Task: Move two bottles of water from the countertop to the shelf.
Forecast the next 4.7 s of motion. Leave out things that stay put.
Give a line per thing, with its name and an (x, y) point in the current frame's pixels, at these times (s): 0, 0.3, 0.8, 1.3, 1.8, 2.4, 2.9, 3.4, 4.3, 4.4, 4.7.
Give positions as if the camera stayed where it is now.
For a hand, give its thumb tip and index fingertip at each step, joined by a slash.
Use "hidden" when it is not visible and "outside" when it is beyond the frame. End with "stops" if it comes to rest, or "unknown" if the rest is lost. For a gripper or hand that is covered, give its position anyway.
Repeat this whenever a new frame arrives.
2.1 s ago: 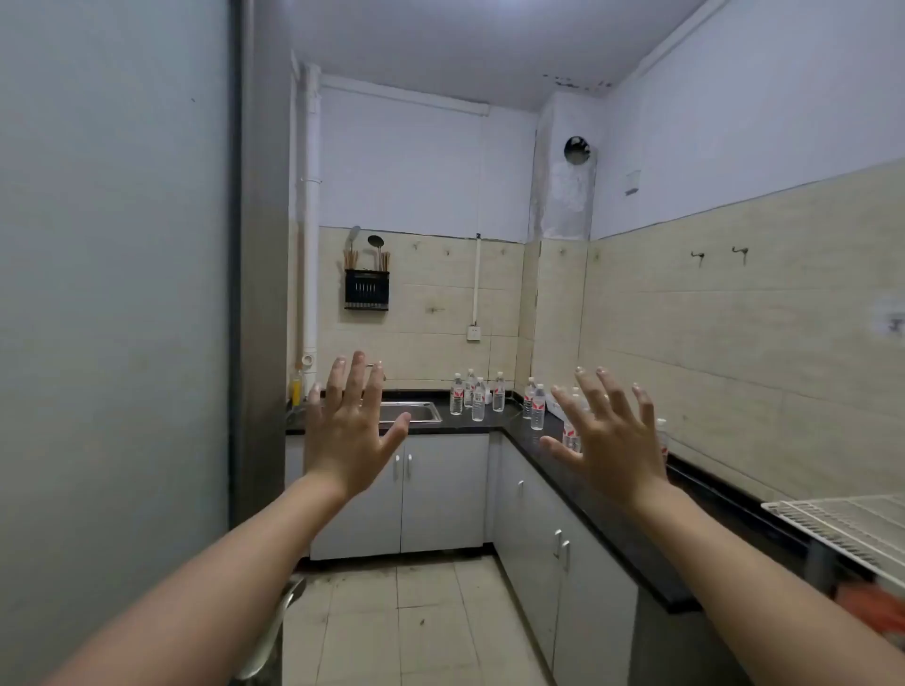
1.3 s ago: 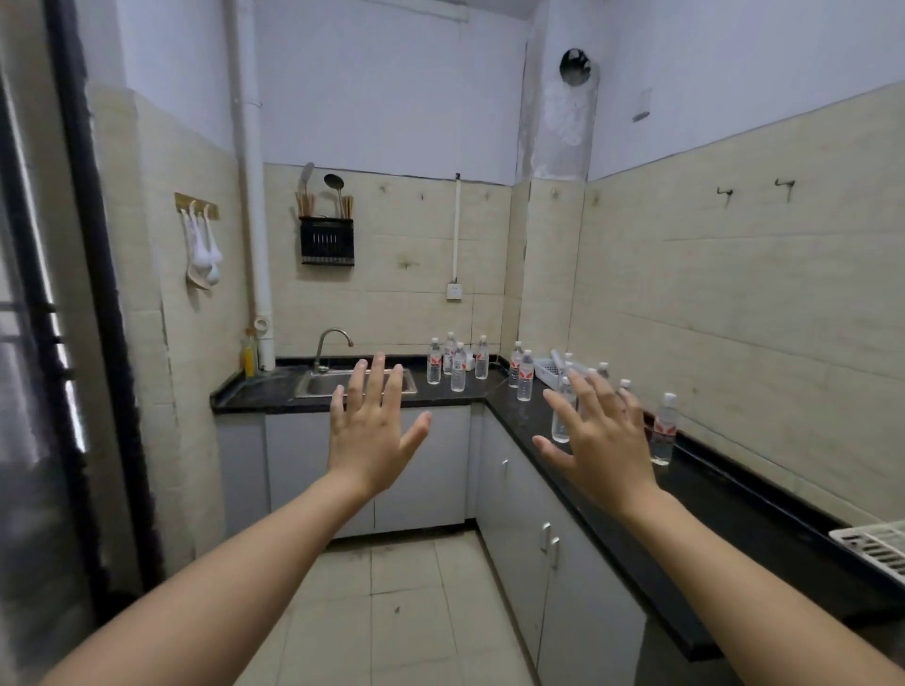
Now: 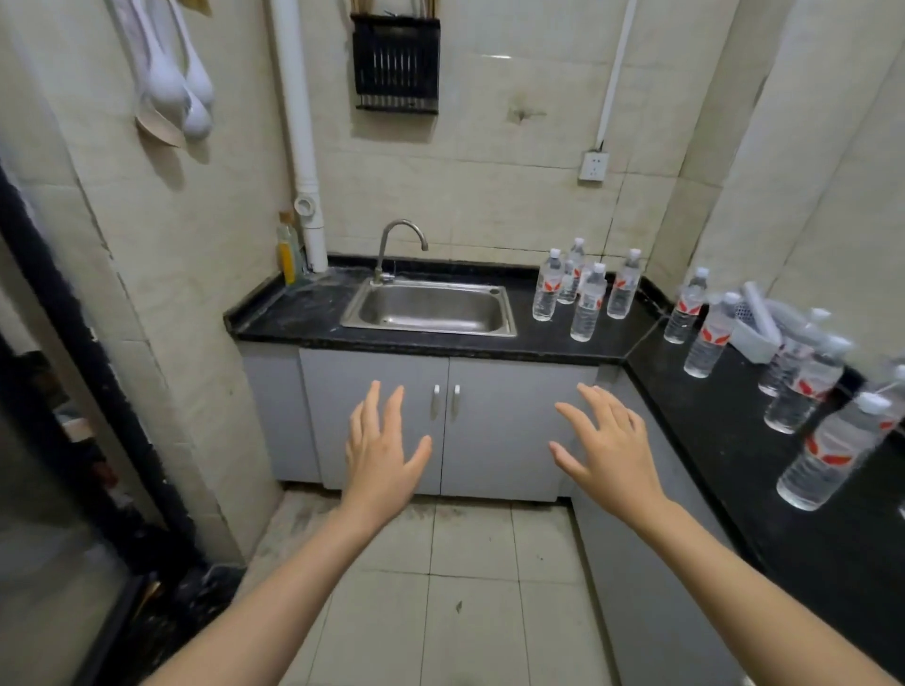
clear water bottle with red label: (547, 286) (547, 286) (547, 286) (547, 286) (547, 286) (547, 286) (551, 289) (597, 317) (742, 512) (800, 567) outside
clear water bottle with red label: (588, 303) (588, 303) (588, 303) (588, 303) (588, 303) (592, 299) (596, 306) (627, 351) (745, 653) outside outside
left hand: (425, 430)/(397, 381) (437, 406)/(410, 376) (471, 358)/(450, 343) (529, 328)/(511, 316) (539, 308)/(523, 298) (556, 293)/(540, 277) (558, 295)/(554, 285) (596, 325)/(604, 315) (729, 531)/(766, 517) (784, 585)/(833, 575) outside
right hand: (554, 443)/(562, 417) (532, 424)/(540, 408) (542, 360)/(549, 361) (588, 328)/(600, 317) (579, 313)/(601, 303) (577, 290)/(607, 292) (583, 300)/(605, 298) (612, 348)/(644, 342) (729, 623)/(808, 677) outside outside

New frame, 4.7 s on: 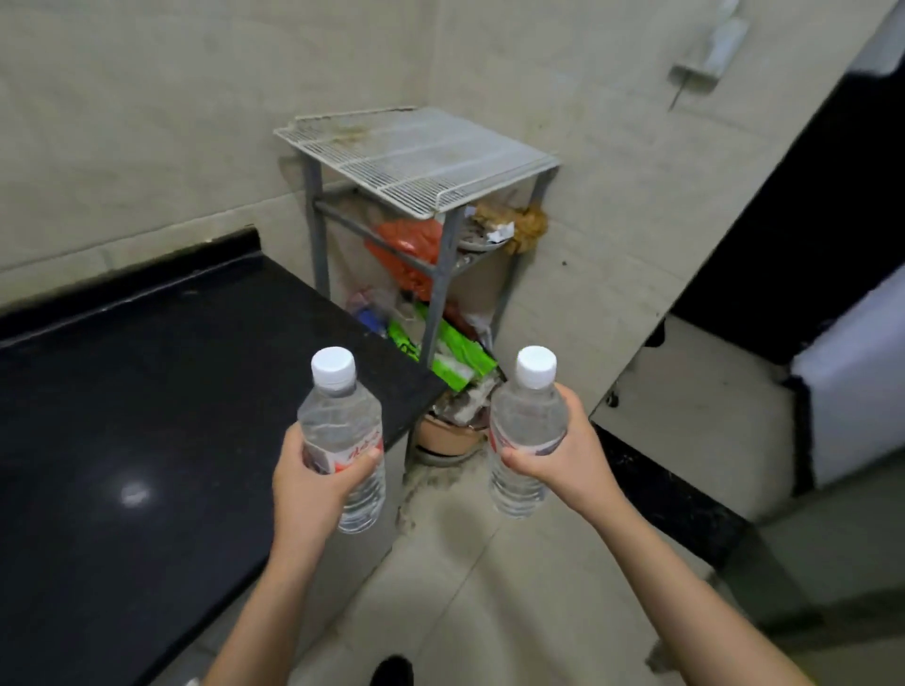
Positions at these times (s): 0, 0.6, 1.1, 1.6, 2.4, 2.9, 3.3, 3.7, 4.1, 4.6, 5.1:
clear water bottle with red label: (344, 441) (496, 258) (529, 119) (488, 73) (437, 50) (424, 55) (420, 59) (421, 59) (421, 59) hidden hidden
clear water bottle with red label: (526, 433) (599, 267) (595, 157) (545, 97) (457, 58) (449, 65) (449, 68) (446, 65) (446, 65) hidden hidden
left hand: (375, 455)/(338, 418) (517, 281)/(496, 248) (549, 139)/(504, 116) (509, 81)/(469, 70) (449, 52)/(424, 39) (434, 60)/(413, 45) (435, 66)/(402, 55) (406, 93)/(369, 77) (355, 97)/(314, 88) (458, 301)/(430, 328) (637, 539)/(644, 615)
right hand: (495, 454)/(530, 387) (581, 272)/(601, 237) (585, 166)/(604, 129) (538, 95)/(554, 69) (451, 50)/(457, 33) (440, 61)/(452, 44) (443, 67)/(463, 57) (456, 79)/(461, 62) (419, 80)/(411, 70) (433, 215)/(389, 182) (525, 397)/(468, 376)

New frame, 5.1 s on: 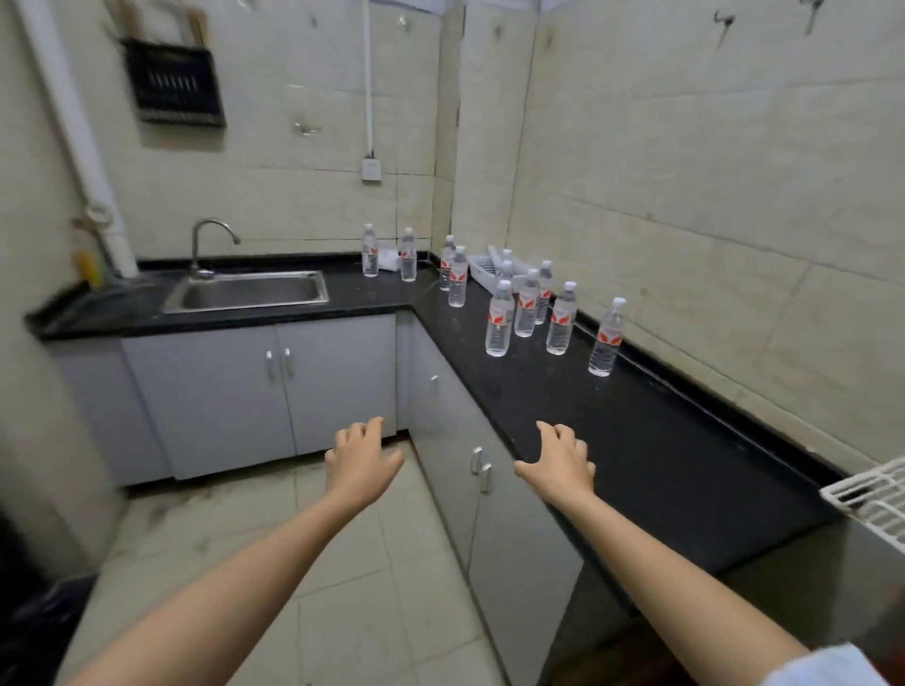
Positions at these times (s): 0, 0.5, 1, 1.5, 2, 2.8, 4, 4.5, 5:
clear water bottle with red label: (371, 250) (371, 250) (371, 250) (371, 250) (371, 250) (371, 250) (379, 250) (412, 269) (423, 307)
clear water bottle with red label: (409, 256) (409, 256) (409, 256) (409, 256) (409, 256) (409, 256) (414, 258) (434, 274) (424, 340)
left hand: (397, 446)/(376, 417) (284, 482)/(275, 458) (311, 383)/(300, 369) (304, 341)/(293, 336) (343, 297)/(337, 296) (366, 259)/(358, 258) (384, 247)/(383, 236) (412, 264)/(424, 257) (416, 298)/(439, 297)
right hand: (518, 459)/(542, 421) (381, 482)/(397, 438) (371, 396)/(375, 371) (364, 344)/(366, 328) (395, 298)/(403, 288) (399, 263)/(405, 256) (406, 251)/(418, 243) (423, 265)/(436, 254) (415, 323)/(433, 315)

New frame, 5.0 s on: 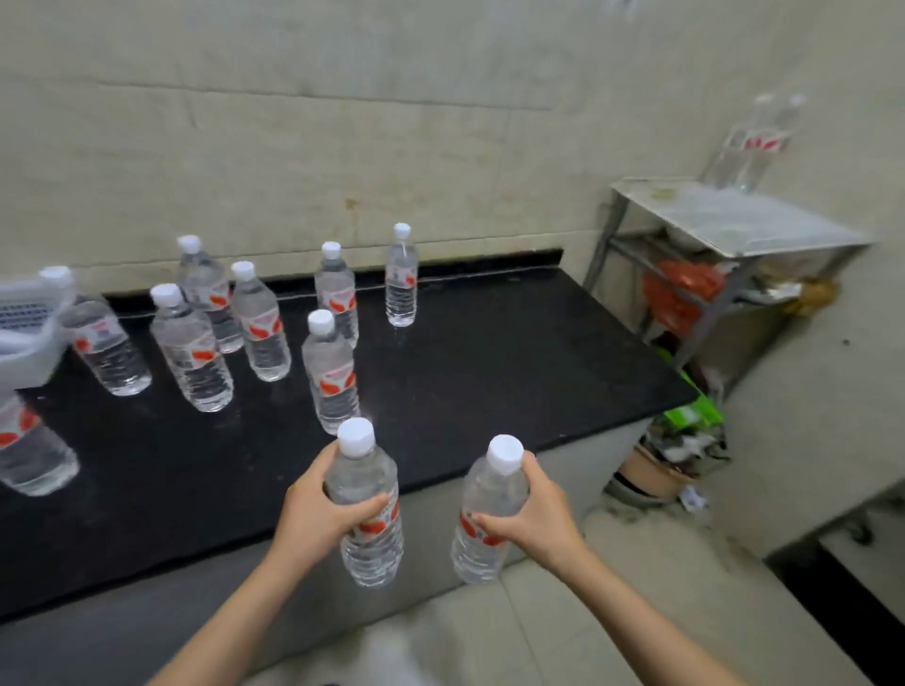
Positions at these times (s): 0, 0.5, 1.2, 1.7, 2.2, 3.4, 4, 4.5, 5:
clear water bottle with red label: (365, 504) (539, 458) (753, 441) (815, 359) (835, 228) (705, 177) (696, 179) stops
clear water bottle with red label: (489, 511) (656, 474) (903, 484) outside outside (800, 154) (822, 147) (822, 147) hidden
left hand: (392, 507)/(371, 450) (584, 449)/(570, 405) (834, 425)/(806, 398) outside/(893, 308) outside (792, 145)/(782, 124) (788, 145)/(761, 128) (735, 201)/(711, 189) (772, 275)/(744, 265)
right hand: (465, 520)/(489, 465) (637, 470)/(673, 431) (888, 470)/outside outside outside (797, 150)/(795, 128) (814, 144)/(837, 118) (760, 200)/(745, 170) (778, 232)/(751, 201)

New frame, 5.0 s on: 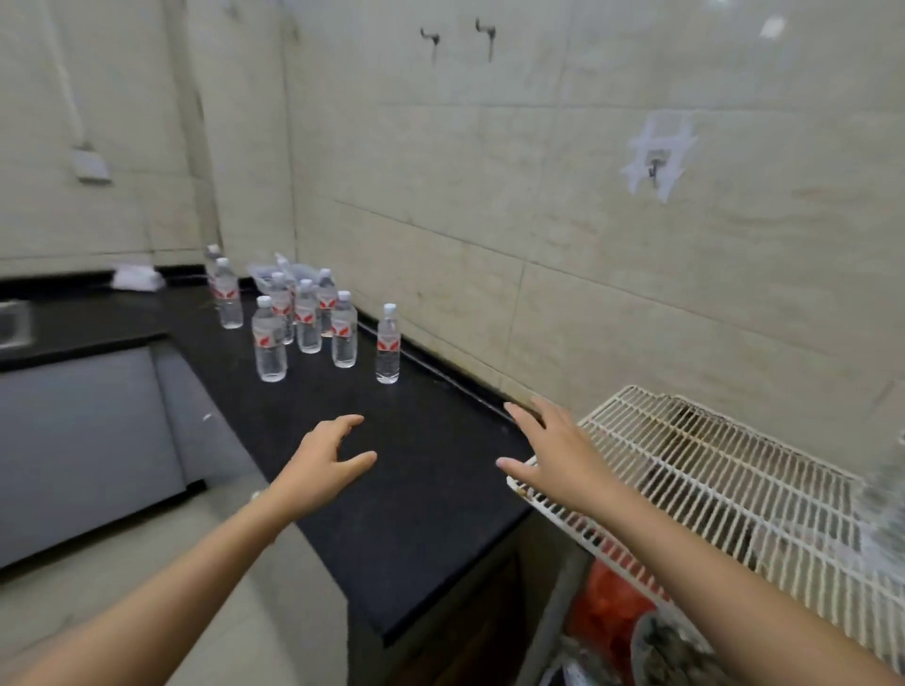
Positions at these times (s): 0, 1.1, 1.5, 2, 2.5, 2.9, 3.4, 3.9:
left hand: (374, 452)/(361, 413) outside outside outside (28, 339)/(20, 338) (107, 328)/(102, 331) (179, 290)/(175, 285) (219, 277)/(216, 267)
right hand: (493, 454)/(504, 394) (37, 440)/(62, 412) (10, 419)/(30, 402) outside/(23, 372) (134, 334)/(155, 330) (184, 315)/(206, 310) (202, 290)/(238, 284) (219, 291)/(237, 277)

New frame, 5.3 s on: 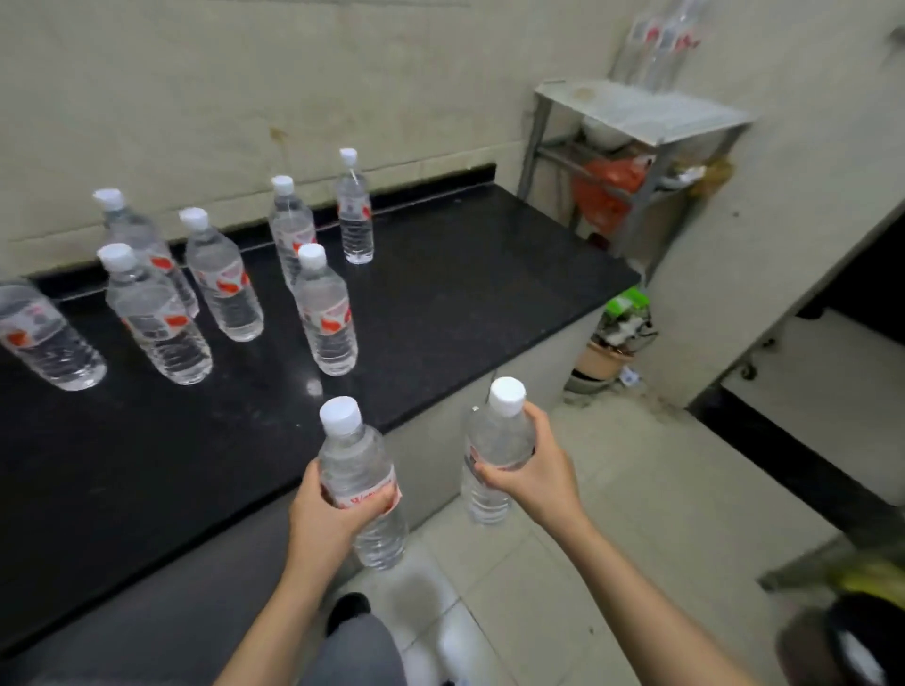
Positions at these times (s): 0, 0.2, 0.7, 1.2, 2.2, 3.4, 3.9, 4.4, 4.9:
clear water bottle with red label: (362, 484) (432, 470) (564, 382) (699, 326) (742, 229) (765, 39) (720, 40) stops
clear water bottle with red label: (496, 453) (582, 472) (691, 411) (804, 380) (844, 237) (763, 55) (729, 45) (722, 44) (736, 35)
left hand: (399, 497)/(360, 458) (468, 486)/(430, 441) (595, 396)/(557, 367) (728, 336)/(686, 321) (743, 238)/(725, 224) (759, 51)/(737, 37) (714, 48)/(696, 37) (708, 55)/(693, 38) (703, 66)/(676, 55)
right hand: (470, 463)/(504, 402) (554, 476)/(600, 422) (669, 412)/(703, 375) (786, 376)/(821, 358) (831, 239)/(840, 218) (754, 53)/(764, 32) (718, 41)/(726, 21) (712, 46)/(717, 22) (717, 68)/(720, 43)

